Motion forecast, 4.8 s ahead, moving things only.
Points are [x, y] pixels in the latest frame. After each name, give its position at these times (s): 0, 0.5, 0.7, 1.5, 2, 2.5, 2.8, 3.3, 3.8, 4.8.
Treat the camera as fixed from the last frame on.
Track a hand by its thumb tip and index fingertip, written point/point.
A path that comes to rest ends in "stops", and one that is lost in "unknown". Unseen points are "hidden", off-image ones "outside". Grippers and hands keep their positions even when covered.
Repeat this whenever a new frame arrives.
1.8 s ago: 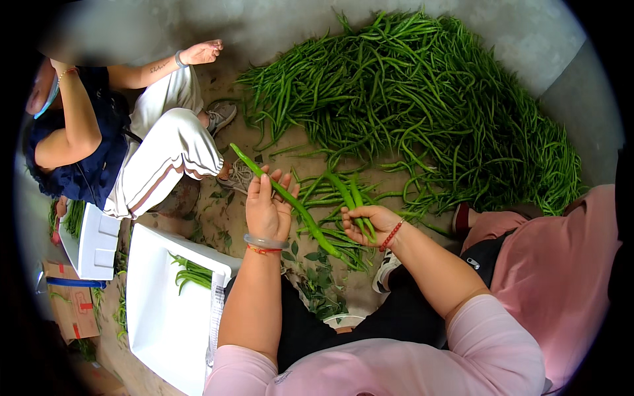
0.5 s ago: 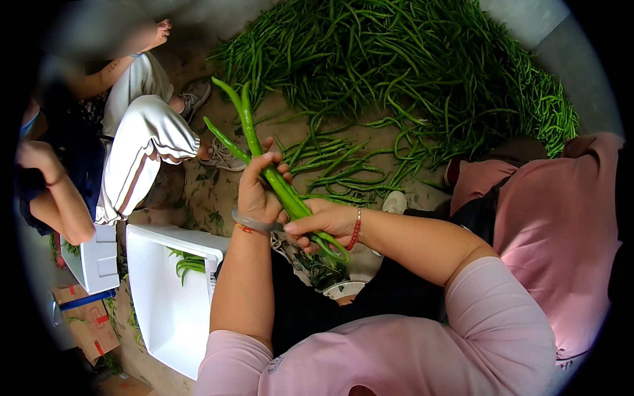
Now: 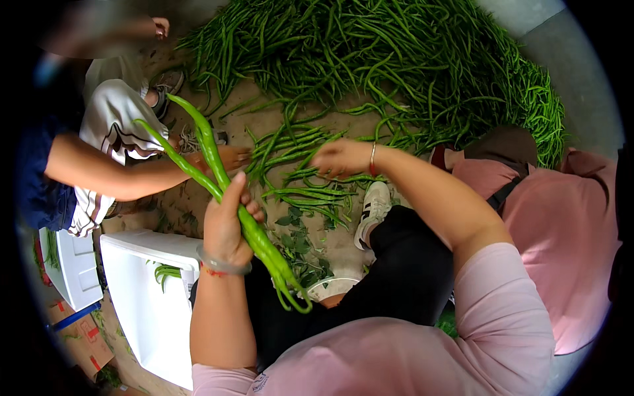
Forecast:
bunch of green chili peppers: [236, 210] [218, 199] [222, 202] [267, 182] [251, 201] [220, 161] [127, 237] [170, 304] [194, 287] hidden
left hand: [237, 175]/[238, 191] [227, 185]/[226, 200] [231, 184]/[230, 197] [293, 187]/[295, 171] [236, 163]/[255, 152] [241, 177]/[240, 158] [159, 266]/[138, 245] [172, 295]/[174, 299] [193, 284]/[197, 299] [176, 296]/[173, 298]
right hand: [320, 173]/[322, 175] [339, 167]/[333, 163] [339, 153]/[335, 149] [302, 172]/[288, 155] [306, 209]/[291, 224] [272, 258]/[268, 225] [211, 305]/[188, 271] [222, 220]/[209, 189] [315, 195]/[313, 182] [337, 151]/[333, 144]

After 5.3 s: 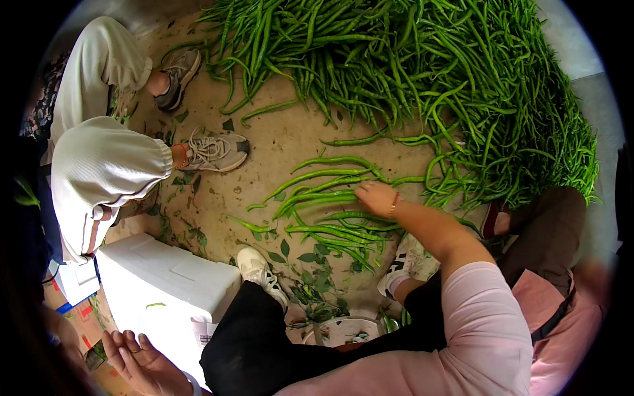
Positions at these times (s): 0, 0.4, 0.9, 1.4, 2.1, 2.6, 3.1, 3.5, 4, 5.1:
bunch of green chili peppers: [319, 198] [331, 209] [317, 191] [357, 129] [349, 155] [353, 154] [352, 160] [153, 371] [122, 389] [187, 301]
left hand: [123, 351]/[107, 328] [158, 353]/[134, 333] [155, 355]/[130, 340] [157, 362]/[129, 345] [179, 368]/[154, 356] [185, 373]/[159, 358] [192, 364]/[166, 348] [279, 383]/[190, 320] [121, 383]/[106, 363] [199, 298]/[201, 307]
right hand: [368, 199]/[363, 194] [358, 196]/[354, 192] [350, 185]/[346, 177] [380, 162]/[381, 151] [379, 182]/[381, 171] [384, 179]/[385, 167] [380, 192]/[384, 177] [278, 341]/[273, 310] outside [289, 283]/[282, 259]

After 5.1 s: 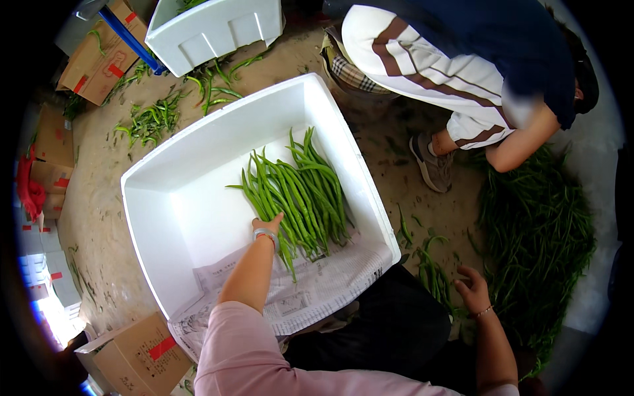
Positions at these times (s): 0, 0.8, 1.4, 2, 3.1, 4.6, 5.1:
long green chili pepper: hidden hidden hidden hidden [495, 302] [498, 258] [487, 256]
slender green chili pepper: hidden hidden hidden hidden hidden [434, 266] [479, 262]
left hand: [283, 214]/[257, 218] [296, 252]/[272, 228] [298, 204]/[261, 210] [288, 214]/[262, 221] [500, 292]/[496, 283] [501, 261]/[495, 253] [493, 264]/[484, 254]
right hand: [457, 282]/[461, 267] [448, 286]/[449, 274] [451, 300]/[453, 293] [445, 278]/[444, 273] [495, 325]/[505, 323] [438, 276]/[442, 267] [482, 265]/[471, 262]

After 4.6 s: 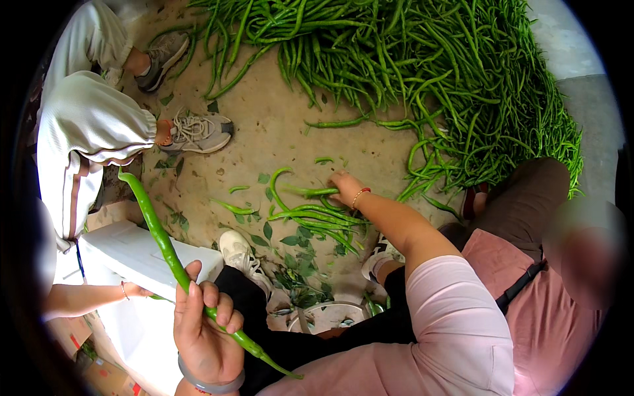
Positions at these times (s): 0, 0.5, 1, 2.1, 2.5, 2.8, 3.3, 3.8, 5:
long green chili pepper: [186, 282] [184, 282] [180, 329] hidden hidden hidden hidden hidden hidden
slender green chili pepper: [319, 192] [289, 201] [183, 324] hidden hidden hidden hidden hidden hidden
small bunch of green chili peppers: hidden hidden hidden hidden [341, 189] [333, 197] [340, 209] [478, 144] [429, 390]
left hand: [187, 286]/[194, 263] [196, 288]/[197, 266] [218, 369]/[214, 339] [195, 292]/[193, 293] [171, 306]/[174, 308] [134, 320]/[130, 314] [133, 301]/[128, 293] [114, 292]/[98, 282] [182, 347]/[163, 318]
right hand: [335, 195]/[332, 183] [291, 206]/[282, 211] [209, 349]/[197, 312] [360, 214]/[360, 207] [373, 205]/[370, 197] [341, 207]/[336, 190] [348, 205]/[345, 198] [463, 180]/[483, 144] [444, 384]/[448, 383]

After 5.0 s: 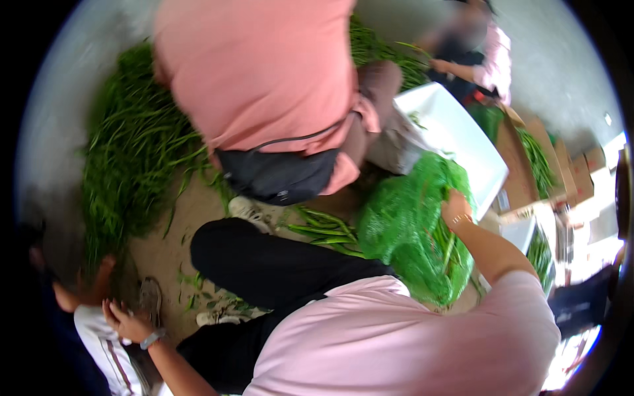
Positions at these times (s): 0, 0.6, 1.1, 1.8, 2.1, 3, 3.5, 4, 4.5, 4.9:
bunch of green chili peppers: hidden [200, 256] [228, 263] [140, 264] [141, 271] [128, 257] [138, 265] [144, 276] [135, 272] [133, 276]
long curved green chili pepper: hidden hidden hidden [121, 243] [127, 256] [127, 243] [132, 254] [135, 267] [124, 270] [108, 254]
left hand: [112, 303]/[106, 297] [113, 332]/[110, 326] [115, 344]/[114, 341] [124, 267]/[125, 259] [132, 268]/[130, 264] [146, 261]/[131, 256] [144, 259]/[137, 255] [133, 267]/[125, 265] stops
right hand: [446, 202]/[450, 196] [184, 223]/[182, 222] [234, 251]/[229, 246] [148, 269]/[148, 271] [145, 267]/[141, 266] [117, 224]/[119, 223] [117, 212]/[123, 223] [135, 260]/[137, 252] [151, 275]/[147, 266] [133, 262]/[133, 263]

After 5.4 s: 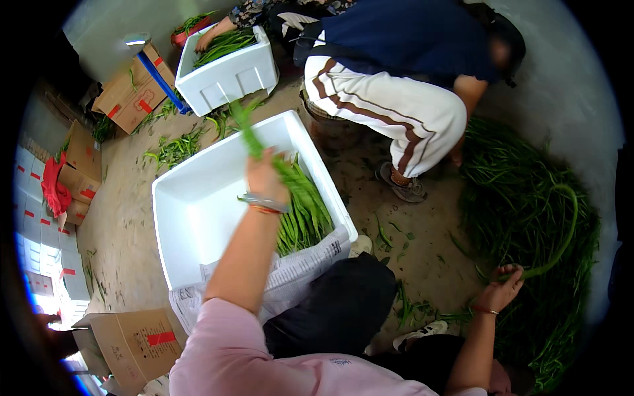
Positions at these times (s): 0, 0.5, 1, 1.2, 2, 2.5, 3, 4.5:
bunch of green chili peppers: [263, 156] [264, 211] hidden hidden hidden hidden hidden hidden
long curved green chili pepper: [563, 247] [527, 267] [526, 241] [423, 215] [431, 222] [467, 238] [522, 258] [256, 271]
green chili pepper: hidden hidden hidden hidden [433, 270] [491, 235] [247, 201] hidden
left hand: [273, 153]/[271, 151] [265, 212]/[261, 213] [312, 191]/[311, 180] [439, 219]/[437, 201] [436, 220]/[433, 209] [461, 289]/[469, 257] [263, 202]/[260, 191] [268, 348]/[275, 330]
right hand: [519, 273]/[516, 266] [498, 282]/[495, 281] [480, 271]/[478, 268] [436, 263]/[431, 257] [439, 288]/[437, 289] [435, 291]/[446, 279] [502, 274]/[499, 267] [411, 319]/[404, 310]

